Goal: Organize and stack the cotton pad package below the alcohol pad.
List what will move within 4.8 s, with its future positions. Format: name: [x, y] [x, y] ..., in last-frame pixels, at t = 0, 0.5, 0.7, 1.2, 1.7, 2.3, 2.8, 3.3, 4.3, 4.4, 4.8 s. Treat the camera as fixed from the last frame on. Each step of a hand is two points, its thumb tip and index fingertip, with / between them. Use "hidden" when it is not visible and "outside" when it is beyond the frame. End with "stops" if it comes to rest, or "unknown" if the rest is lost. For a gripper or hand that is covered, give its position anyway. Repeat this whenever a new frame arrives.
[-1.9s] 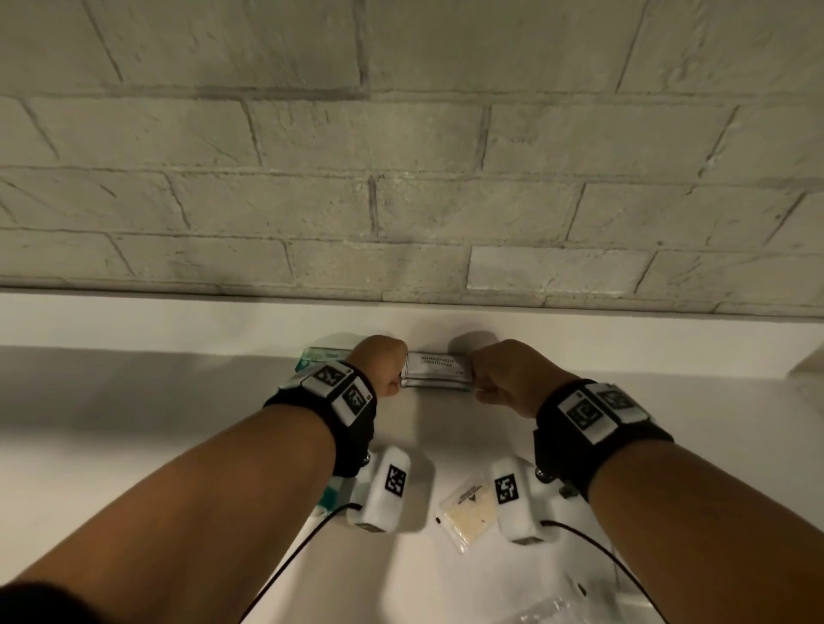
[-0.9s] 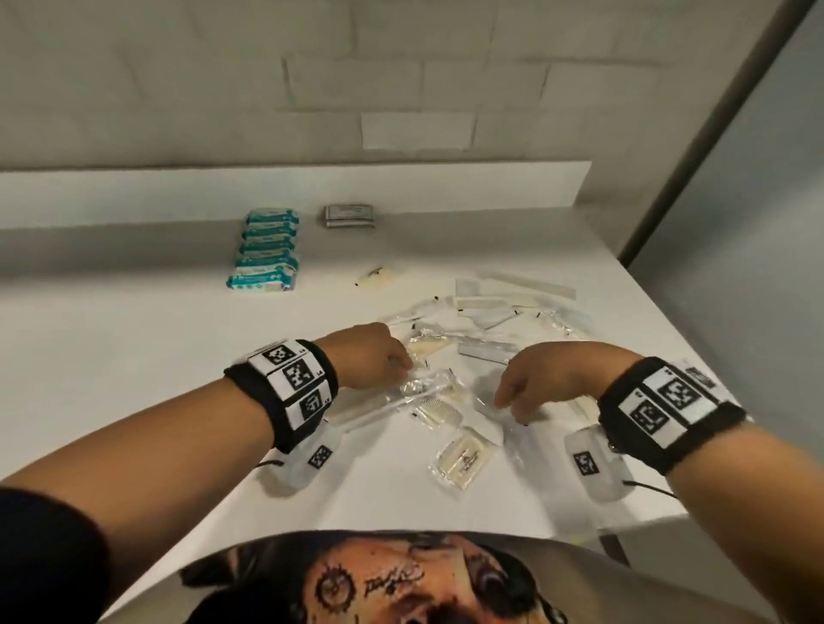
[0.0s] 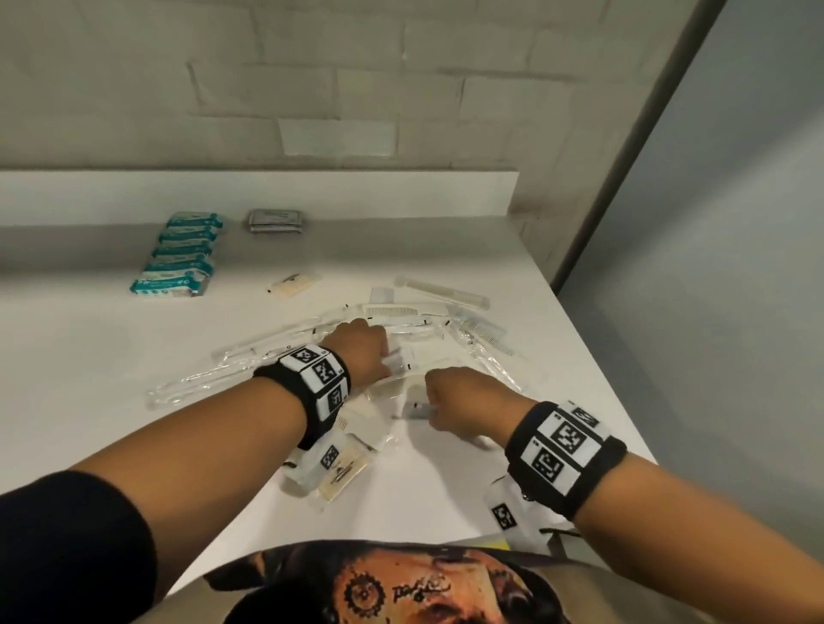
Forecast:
bunch of white cotton pad packets: [395, 362] [419, 336] [424, 342] [395, 289] [391, 310] [394, 313] [389, 315] [377, 316] [330, 301] [324, 306] [340, 275]
left hand: [392, 367]/[385, 353] [405, 330]/[407, 327] [415, 339]/[412, 336] [397, 300]/[372, 294] [382, 316]/[363, 315] [398, 318]/[379, 319] [384, 327]/[361, 308] [366, 335]/[347, 329] [332, 310]/[326, 303] [320, 316]/[326, 314] [343, 306]/[357, 277]
right hand: [434, 407]/[438, 402] [481, 337]/[490, 336] [489, 326]/[492, 313] [482, 326]/[479, 327] [430, 329]/[410, 327] [434, 337]/[414, 320] [424, 333]/[417, 314] [413, 366]/[387, 348] [421, 342]/[410, 331] [412, 334]/[408, 324] [331, 274]/[326, 258]

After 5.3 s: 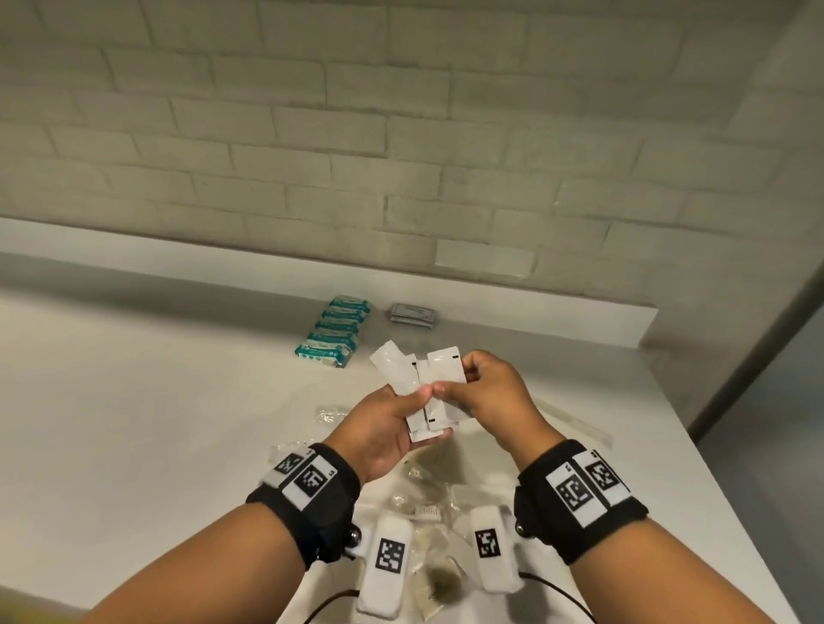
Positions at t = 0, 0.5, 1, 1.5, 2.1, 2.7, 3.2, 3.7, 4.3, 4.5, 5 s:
bunch of white cotton pad packets: [422, 383] [391, 379] [360, 378] [411, 380] [465, 388] [430, 390] [439, 387] [469, 375] [475, 373] [455, 382] [493, 383]
left hand: [429, 388]/[444, 378] [407, 389]/[419, 375] [382, 388]/[397, 379] [422, 388]/[427, 380] [466, 399]/[472, 393] [454, 410]/[457, 411] [451, 388]/[455, 389] [468, 380]/[483, 371] [460, 367]/[476, 384] [455, 376]/[452, 369] [447, 353]/[463, 355]
right hand: [430, 387]/[450, 380] [426, 371]/[406, 335] [403, 372]/[405, 362] [454, 385]/[454, 376] [498, 394]/[501, 378] [495, 414]/[497, 410] [491, 359]/[492, 365] [474, 383]/[474, 373] [490, 362]/[493, 349] [475, 408]/[475, 398] [483, 385]/[493, 359]

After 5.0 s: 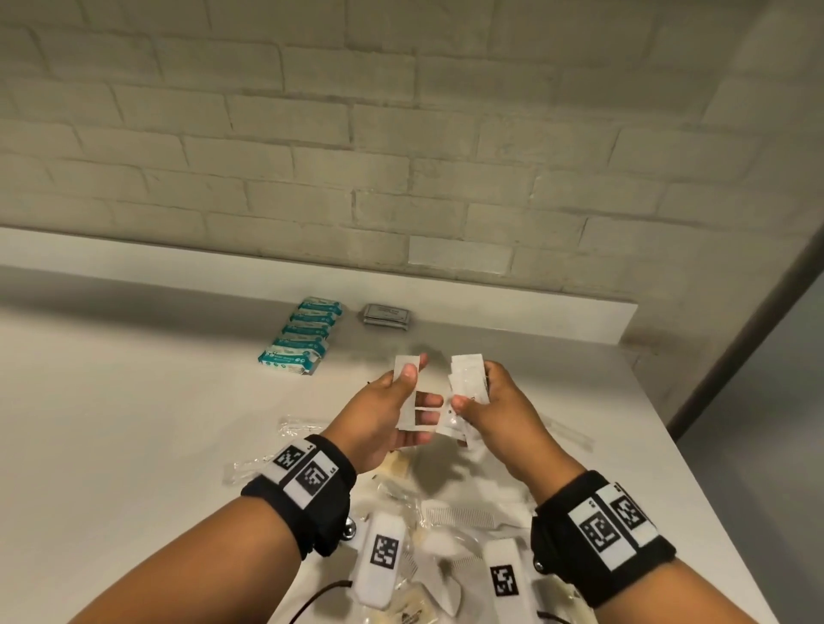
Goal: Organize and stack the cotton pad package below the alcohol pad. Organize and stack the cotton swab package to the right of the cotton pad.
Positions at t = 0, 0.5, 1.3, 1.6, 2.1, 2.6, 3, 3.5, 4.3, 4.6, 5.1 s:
bunch of white cotton pad packets: [463, 391] [451, 388] [415, 390] [416, 407] [350, 368] [342, 362] [382, 339] [384, 340] [379, 341] stops
left hand: [413, 360]/[431, 360] [431, 386]/[434, 385] [443, 384]/[437, 374] [438, 396]/[454, 394] [354, 330]/[359, 333] [347, 328]/[354, 337] [376, 336]/[384, 311] [373, 353]/[375, 340] [395, 350]/[377, 345] [392, 388]/[388, 374] [377, 420]/[364, 411]
right hand: [452, 393]/[463, 365] [452, 399]/[450, 377] [411, 448]/[448, 309] [403, 463]/[395, 321] [351, 364]/[365, 340] [343, 366]/[345, 362] [382, 339]/[391, 346] [378, 353]/[383, 339] [421, 355]/[423, 346] [404, 411]/[415, 407] [396, 467]/[402, 453]

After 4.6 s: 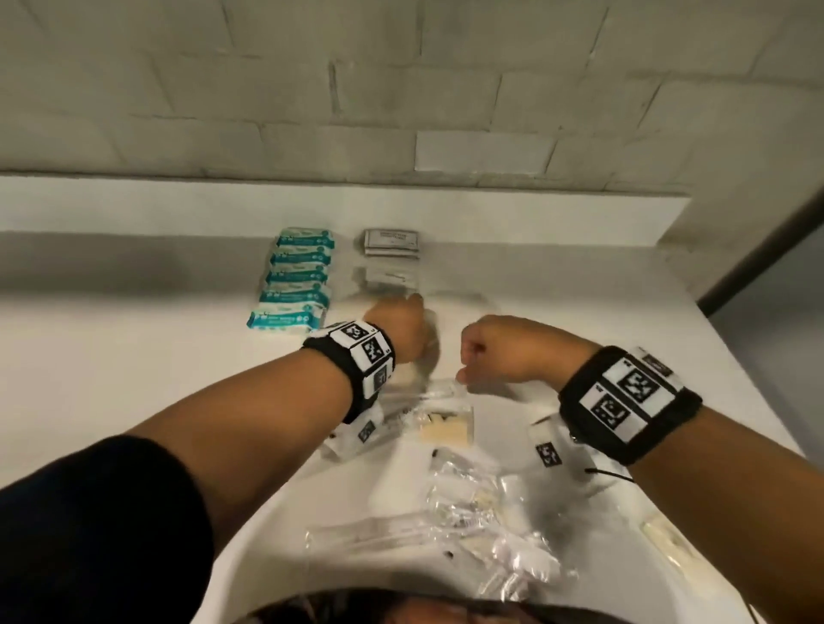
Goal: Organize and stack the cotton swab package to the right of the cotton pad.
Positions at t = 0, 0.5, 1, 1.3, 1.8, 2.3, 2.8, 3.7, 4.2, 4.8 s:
bunch of cotton swab packets: hidden [441, 389] [458, 481] [489, 482] [499, 465] [513, 490] [506, 479] [561, 430] [475, 410] [367, 407]
left hand: [426, 342]/[415, 323] [434, 401]/[419, 396] [439, 490]/[430, 482] [484, 499]/[467, 492] [511, 499]/[471, 435] [516, 531]/[484, 457] [516, 541]/[477, 445] [601, 449]/[599, 430] [504, 418]/[510, 398] [384, 421]/[379, 378]
right hand: [458, 379]/[468, 370] [461, 446]/[462, 426] [552, 537]/[573, 532] [549, 620]/[519, 591] [558, 610]/[516, 536] [666, 560]/[682, 502] [660, 529]/[670, 481] [586, 434]/[623, 433] [505, 423]/[538, 419] [408, 402]/[409, 371]

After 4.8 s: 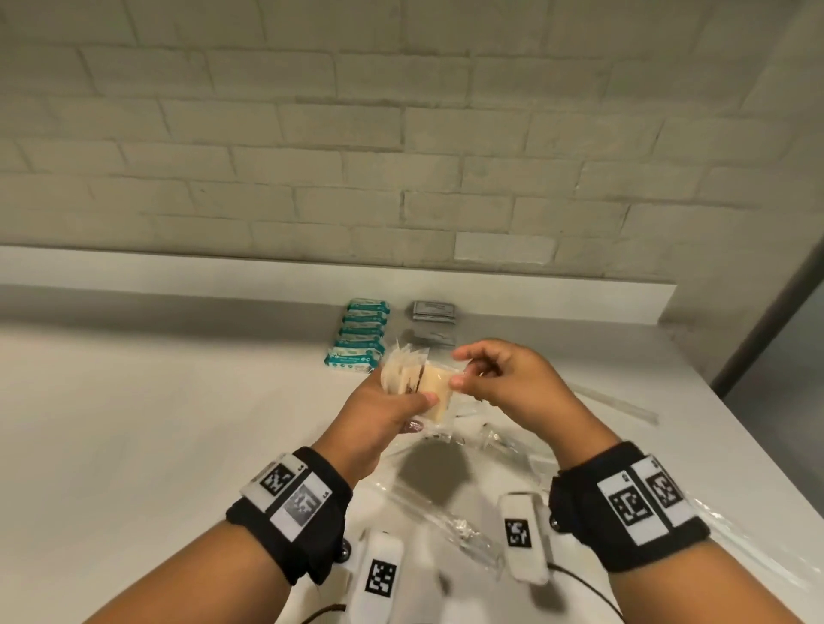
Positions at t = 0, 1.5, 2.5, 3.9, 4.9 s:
bunch of cotton swab packets: [422, 383] [477, 400] [497, 392] [500, 398] [482, 411]
left hand: [433, 395]/[430, 370] [492, 398]/[499, 392] [527, 391]/[521, 386] [507, 410]/[502, 398] [494, 399]/[490, 395]
right hand: [449, 378]/[451, 357] [504, 386]/[504, 386] [557, 370]/[562, 370] [519, 385]/[519, 389] [513, 372]/[516, 378]

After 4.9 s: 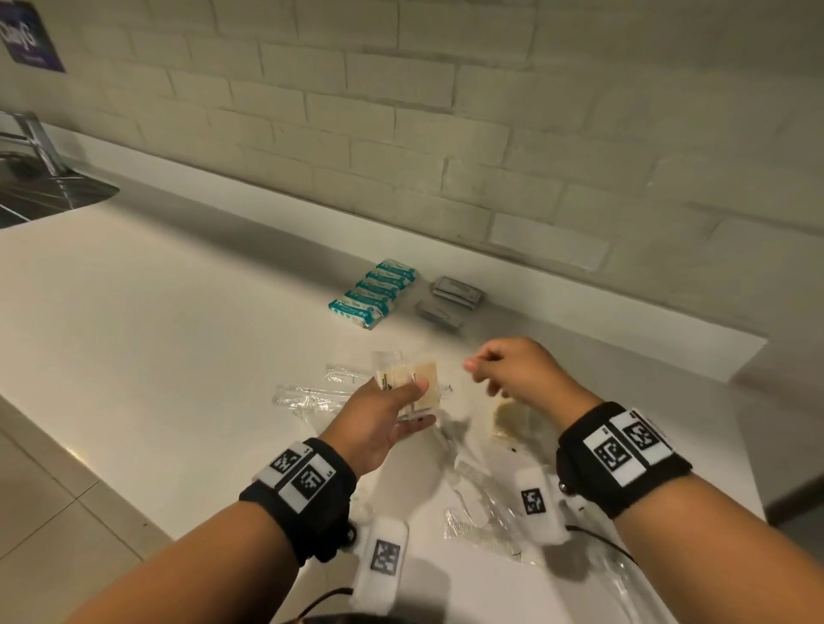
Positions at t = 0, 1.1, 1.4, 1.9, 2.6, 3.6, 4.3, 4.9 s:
bunch of cotton swab packets: [409, 386] [508, 403] [515, 407] [515, 423] [514, 412] [500, 402] [505, 414] [504, 417]
left hand: [425, 379]/[429, 375] [449, 379]/[447, 380] [419, 365]/[447, 381] [445, 389]/[445, 367] [482, 390]/[490, 385] [496, 422]/[477, 363] [510, 429]/[500, 372] [507, 426]/[499, 379]
right hand: [464, 361]/[470, 370] [518, 358]/[518, 369] [519, 371]/[522, 379] [455, 356]/[461, 366] [517, 373]/[529, 375] [499, 423]/[508, 404] [509, 439]/[511, 412] [509, 435]/[510, 417]

